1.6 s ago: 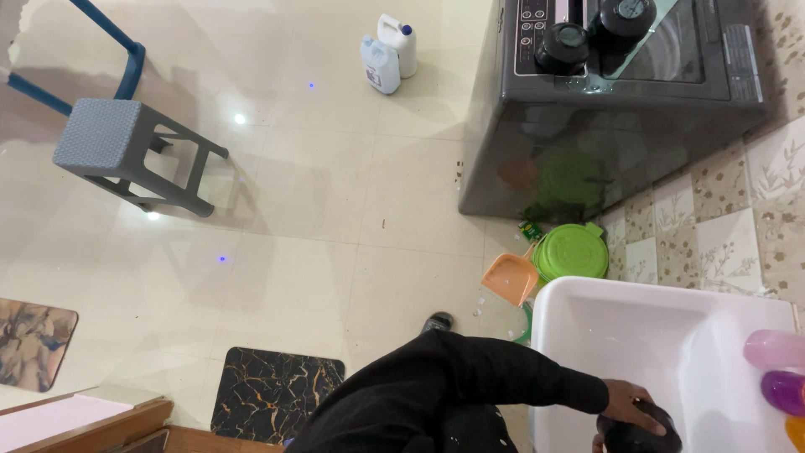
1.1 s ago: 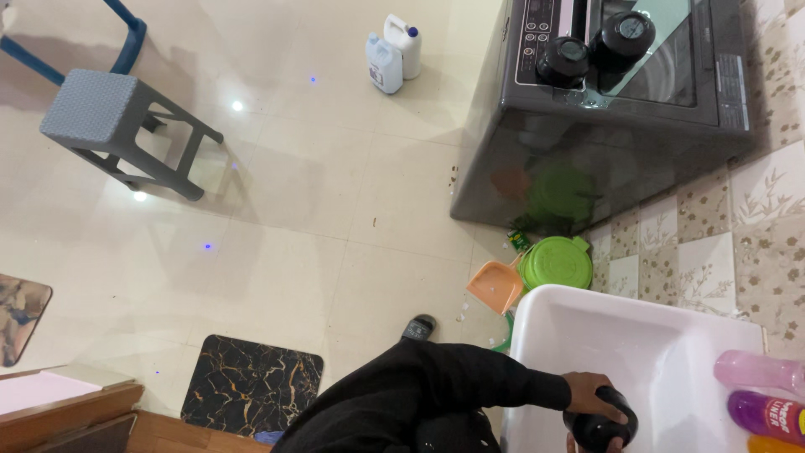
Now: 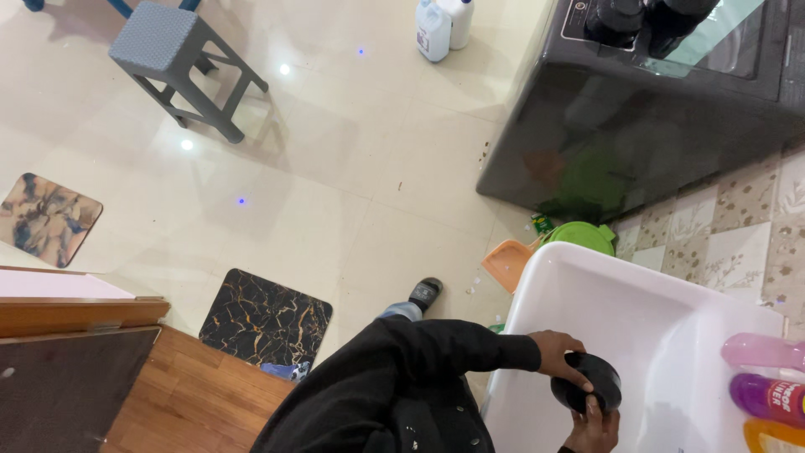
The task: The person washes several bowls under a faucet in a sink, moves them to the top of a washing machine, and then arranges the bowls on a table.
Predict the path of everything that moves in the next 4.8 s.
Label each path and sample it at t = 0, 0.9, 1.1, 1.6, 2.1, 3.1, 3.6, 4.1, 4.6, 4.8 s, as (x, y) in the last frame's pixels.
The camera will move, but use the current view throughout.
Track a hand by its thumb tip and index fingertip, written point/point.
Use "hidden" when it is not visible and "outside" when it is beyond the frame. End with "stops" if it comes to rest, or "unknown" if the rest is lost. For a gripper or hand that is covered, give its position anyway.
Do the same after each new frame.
black bowl: (586, 384) (594, 314) (586, 286) (542, 213) (541, 138) (600, 70) outside outside stops
left hand: (588, 390)/(577, 361) (579, 313)/(590, 287) (568, 279)/(579, 257) (519, 204)/(529, 186) (526, 129)/(525, 115) (592, 54)/(589, 51) outside outside outside outside
right hand: (594, 396)/(600, 392) (596, 323)/(617, 318) (591, 292)/(617, 286) (547, 232)/(577, 221) (546, 151)/(571, 139) (604, 82)/(624, 78) (600, 6)/(631, 2) (630, 2)/outside outside/(657, 6) (637, 2)/(656, 9)

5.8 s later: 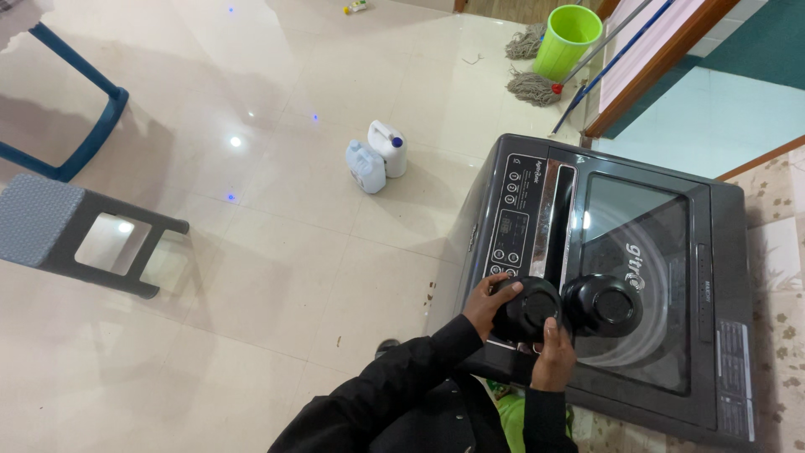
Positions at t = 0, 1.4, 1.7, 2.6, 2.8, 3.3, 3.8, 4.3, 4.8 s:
black bowl: (531, 308) (492, 306) (502, 311) (512, 312) (525, 313) (535, 324) (538, 332) (528, 337) (477, 312)
black bowl: (605, 306) (605, 306) (607, 305) (585, 288) (586, 289) (591, 309) (578, 292) (569, 296) (553, 297)
left hand: (515, 286)/(508, 277) (469, 275)/(485, 277) (480, 278)/(497, 282) (489, 280)/(503, 283) (500, 282)/(515, 287) (518, 288)/(529, 296) (522, 296)/(529, 300) (514, 303)/(524, 304) (453, 280)/(471, 286)
right hand: (554, 322)/(544, 314) (608, 323)/(654, 320) (575, 314)/(653, 306) (559, 309)/(611, 265) (563, 287)/(609, 262) (585, 289)/(610, 288) (594, 309)/(595, 310) (584, 314)/(590, 305) (581, 325)/(568, 294)

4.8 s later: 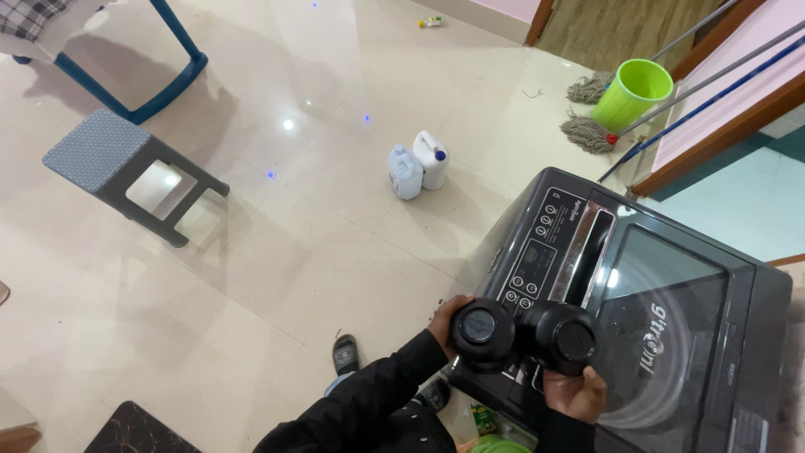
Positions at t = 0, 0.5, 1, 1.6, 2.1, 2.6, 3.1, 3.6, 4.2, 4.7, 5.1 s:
black bowl: (483, 332) (264, 268) (159, 203) (147, 56) (111, 5) outside outside outside outside hidden hidden
black bowl: (563, 337) (350, 260) (243, 182) (210, 50) (164, 4) outside outside outside outside hidden hidden
left hand: (467, 294)/(483, 305) (253, 254)/(277, 254) (148, 209)/(169, 205) (137, 78)/(154, 76) (105, 31)/(121, 26) outside outside outside outside outside outside
right hand: (587, 372)/(580, 339) (371, 266)/(363, 248) (260, 173)/(249, 170) (226, 34)/(211, 42) outside outside outside outside outside outside outside

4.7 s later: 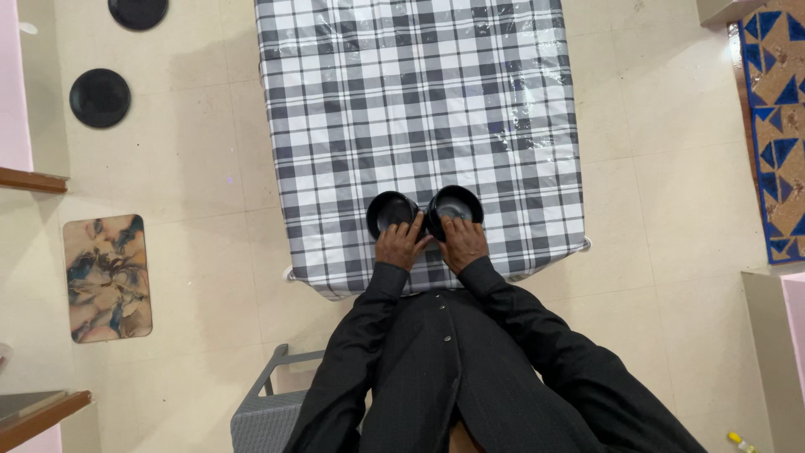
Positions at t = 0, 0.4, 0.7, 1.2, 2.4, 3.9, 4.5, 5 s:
black bowl: hidden hidden hidden (408, 234) (408, 234) (408, 234) (403, 237) (409, 218)
black bowl: (392, 215) (393, 222) (400, 218) (415, 214) (395, 203) (346, 205) (414, 169) (414, 169)
black bowl: (455, 211) (452, 217) (458, 218) (456, 213) (535, 213) (535, 213) (535, 210) (517, 153)
left hand: (430, 235)/(419, 211) (422, 251)/(425, 230) (419, 240)/(426, 223) (426, 234)/(433, 218) (401, 229)/(419, 205) (362, 225)/(369, 207) (393, 217)/(382, 194) (392, 215)/(389, 211)
right hand: (440, 242)/(444, 216) (447, 247)/(438, 230) (449, 251)/(441, 231) (450, 248)/(441, 233) (467, 242)/(467, 225) (451, 233)/(456, 230) (515, 218)/(531, 206) (476, 187)/(477, 179)

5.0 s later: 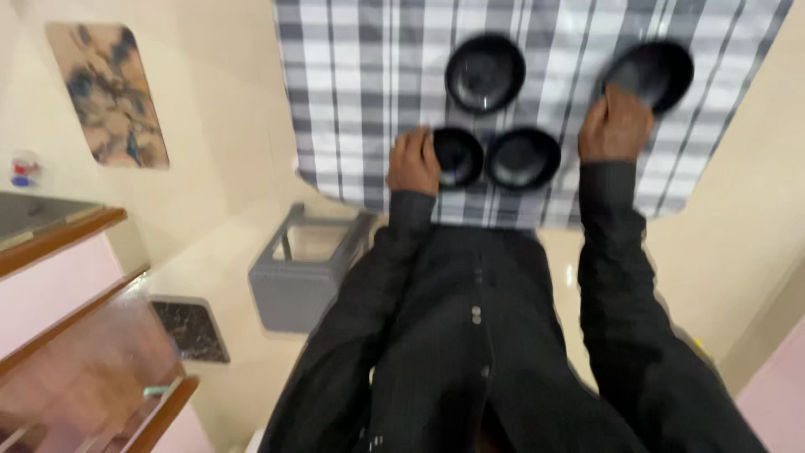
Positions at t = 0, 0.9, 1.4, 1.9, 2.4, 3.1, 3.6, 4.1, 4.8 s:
black bowl: (649, 78) (554, 85) (554, 85) (554, 85) (554, 85) (554, 85) hidden hidden hidden
left hand: (429, 137)/(427, 128) (439, 129)/(431, 112) (424, 170)/(409, 151) (371, 219)/(360, 204) (349, 296)/(336, 290) (229, 310)/(226, 304) (131, 220)/(135, 216) outside outside
right hand: (560, 116)/(565, 102) (554, 147)/(546, 125) (511, 201)/(512, 190) (392, 243)/(383, 233) (348, 292)/(338, 284) (247, 300)/(235, 296) (128, 212)/(132, 210) outside outside

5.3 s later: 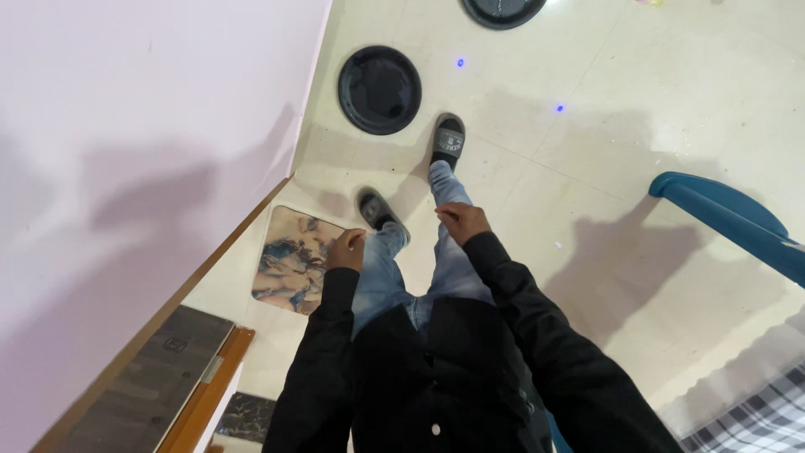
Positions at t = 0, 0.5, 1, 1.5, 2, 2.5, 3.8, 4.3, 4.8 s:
black plate: (380, 89) (380, 89) (384, 90) (415, 103) (503, 44) outside (504, 9) outside outside
black plate: (503, 8) (503, 8) (503, 8) (503, 8) (503, 8) (503, 8) (496, 19) outside outside
left hand: (364, 237)/(363, 232) (354, 135)/(348, 129) (351, 101)/(338, 89) (371, 109)/(368, 99) (456, 30)/(446, 14) outside outside outside outside
right hand: (441, 215)/(440, 210) (418, 143)/(420, 141) (419, 120)/(423, 120) (454, 129)/(460, 125) (541, 74)/(548, 69) (537, 22)/(541, 24) (533, 57)/(532, 70) (665, 91)/(656, 89) outside

